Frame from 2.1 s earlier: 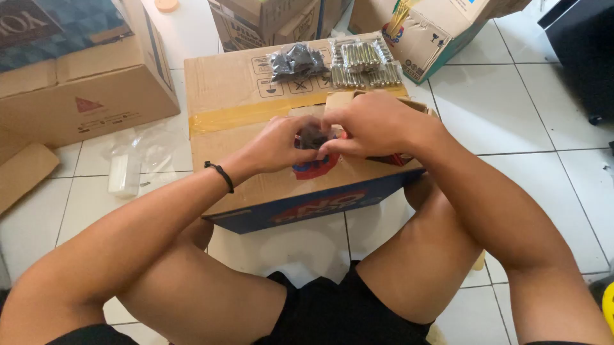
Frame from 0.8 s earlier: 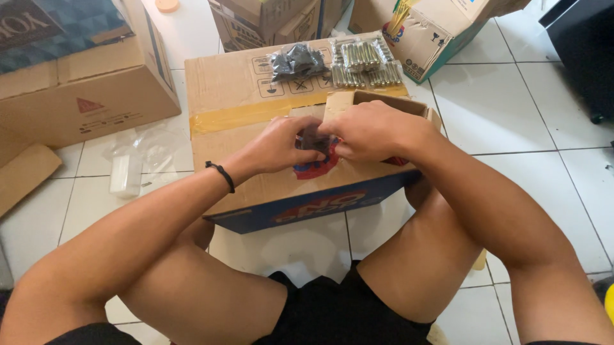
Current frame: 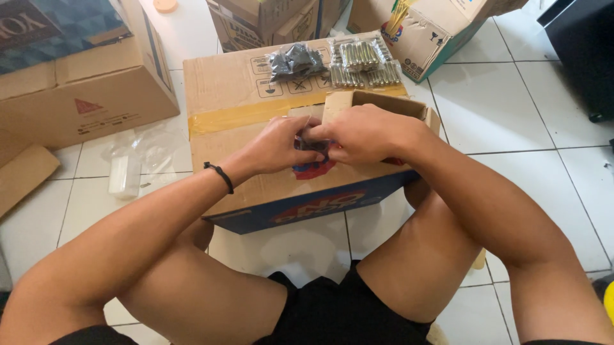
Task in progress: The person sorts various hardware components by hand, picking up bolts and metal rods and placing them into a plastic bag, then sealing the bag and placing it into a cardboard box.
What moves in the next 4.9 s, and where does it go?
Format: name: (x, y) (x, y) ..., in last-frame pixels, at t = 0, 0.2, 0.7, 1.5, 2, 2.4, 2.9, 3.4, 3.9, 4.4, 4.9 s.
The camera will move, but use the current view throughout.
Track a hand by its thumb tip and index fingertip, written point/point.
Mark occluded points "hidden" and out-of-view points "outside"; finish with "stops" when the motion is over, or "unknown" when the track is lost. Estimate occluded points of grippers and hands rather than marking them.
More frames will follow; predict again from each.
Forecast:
left hand: (318, 158)/(321, 129) (319, 158)/(322, 130) (316, 162)/(318, 133) (316, 160)/(315, 139) (314, 161)/(318, 135) (315, 160)/(317, 135) (315, 159)/(316, 135) (313, 159)/(313, 136) (314, 160)/(315, 137) (314, 161)/(318, 127) (300, 150)/(299, 135)
right hand: (336, 154)/(308, 146) (333, 153)/(303, 144) (331, 146)/(322, 143) (342, 145)/(320, 138) (342, 143)/(326, 137) (380, 117)/(380, 113) (382, 132)/(376, 129) (363, 113)/(363, 102) (324, 121)/(325, 110) (343, 141)/(338, 136) (340, 141)/(336, 140)

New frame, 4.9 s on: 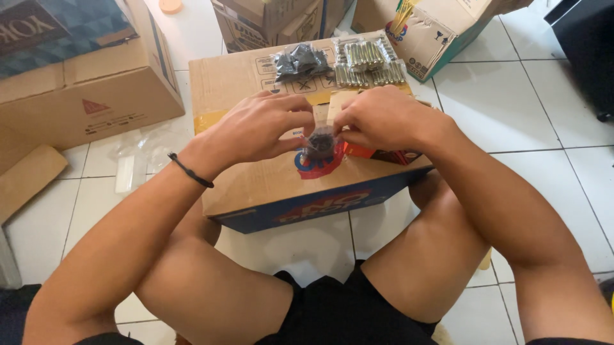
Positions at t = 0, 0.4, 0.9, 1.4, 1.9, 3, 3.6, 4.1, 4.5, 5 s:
left hand: (303, 147)/(302, 132) (308, 163)/(313, 145) (306, 156)/(313, 150) (316, 150)/(315, 121) (309, 165)/(308, 127) (309, 170)/(316, 135) (304, 151)/(317, 122) (306, 153)/(304, 139) (308, 149)/(307, 135) (303, 145)/(304, 140)
right hand: (343, 139)/(339, 137) (341, 143)/(340, 141) (342, 144)/(340, 141) (376, 124)/(369, 113) (370, 130)/(366, 122) (336, 128)/(337, 119) (346, 143)/(343, 138) (335, 149)/(333, 137) (330, 151)/(323, 133) (330, 136)/(332, 110)

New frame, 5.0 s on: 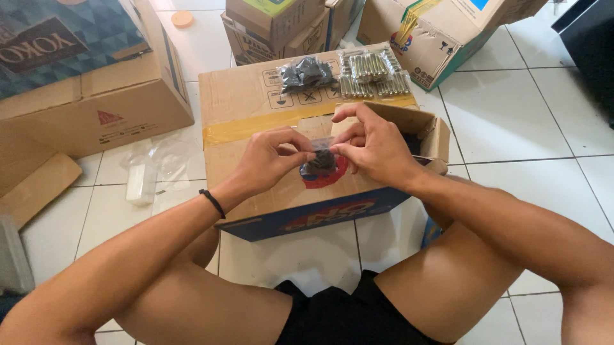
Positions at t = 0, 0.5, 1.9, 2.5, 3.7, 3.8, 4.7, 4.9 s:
small clear bag of black screws: (321, 157) (315, 162) (311, 165) (311, 166) (308, 106) (310, 101) (323, 105) (324, 99)
left hand: (309, 155)/(310, 150) (304, 162)/(295, 145) (295, 156)/(285, 144) (305, 187)/(311, 156) (303, 105)/(297, 109) (307, 98)/(300, 108) (318, 97)/(302, 97) (319, 127)/(314, 119)
right hand: (335, 147)/(337, 122) (335, 158)/(329, 153) (332, 168)/(320, 155) (321, 184)/(318, 158) (333, 211)/(331, 195) (336, 226)/(331, 206) (380, 165)/(376, 138) (398, 135)/(401, 117)

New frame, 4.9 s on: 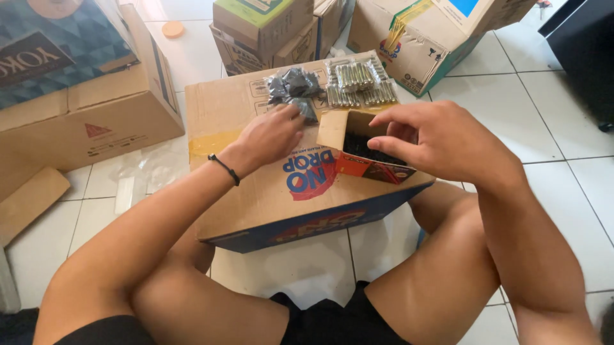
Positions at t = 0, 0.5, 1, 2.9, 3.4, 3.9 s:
clear plastic bag: (156, 166) (156, 166) (156, 166) (165, 198) (172, 182) (172, 207)
left hand: (302, 136)/(298, 128) (298, 139)/(302, 112) (287, 145)/(292, 132) (190, 195)/(174, 179) (233, 187)/(213, 173) (195, 197)/(181, 182)
right hand: (374, 146)/(377, 127) (381, 120)/(383, 104) (394, 135)/(386, 129) unknown

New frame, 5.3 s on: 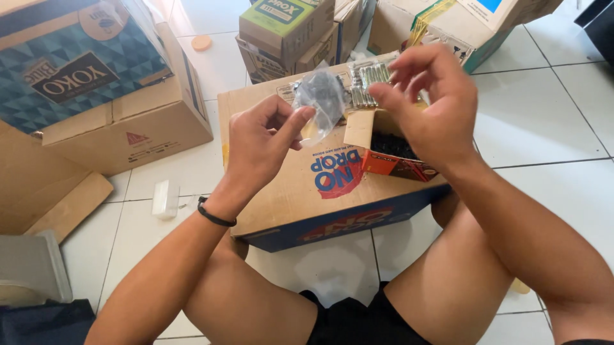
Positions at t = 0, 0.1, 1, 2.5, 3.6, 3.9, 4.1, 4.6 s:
clear plastic bag: (319, 103) (330, 118) (334, 117) (342, 148) (318, 122) (313, 125) (318, 132) (307, 126)
open red carton of black screws: (391, 148) (391, 148) (391, 148) (391, 148) (391, 148) (392, 135) (393, 130) (395, 140)
left hand: (311, 112)/(301, 127) (325, 121)/(312, 133) (329, 145)/(319, 102) (310, 182)/(295, 137) (323, 151)/(316, 131) (317, 153)/(307, 134) (321, 158)/(311, 135) (317, 151)/(303, 130)
right hand: (366, 97)/(386, 71) (335, 142)/(345, 113) (362, 117)/(357, 104) (359, 159)/(337, 146) (394, 164)/(393, 93) (397, 159)/(393, 95) (402, 144)/(407, 75) (505, 215)/(512, 210)

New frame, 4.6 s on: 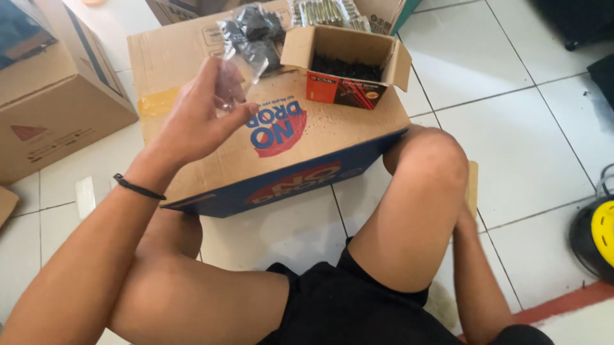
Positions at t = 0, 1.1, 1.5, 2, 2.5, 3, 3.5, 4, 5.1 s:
clear plastic bag: (238, 77) (218, 73) (218, 78) (248, 70) (239, 62) (251, 73) (249, 67) (244, 55) (227, 63)
small blue carton with yellow flap: (466, 187) (435, 116) (436, 122) (423, 133) stops
long metal bolt: hidden hidden hidden (497, 51) outside (300, 59) (283, 35) (271, 28) (225, 70)
left hand: (255, 107)/(234, 83) (242, 105)/(222, 81) (242, 106)/(222, 82) (253, 110)/(225, 70) (241, 100)/(211, 52) (243, 103)/(223, 61) (242, 103)/(220, 63) (238, 92)/(211, 42) (239, 95)/(212, 53)
right hand: (464, 160)/(470, 154) (406, 144)/(409, 142) (421, 132)/(423, 132) (504, 63)/(492, 44) (296, 3)/(281, 5) (297, 63)/(280, 49) (294, 21)/outside (280, 9)/(282, 14) (242, 101)/(226, 36)

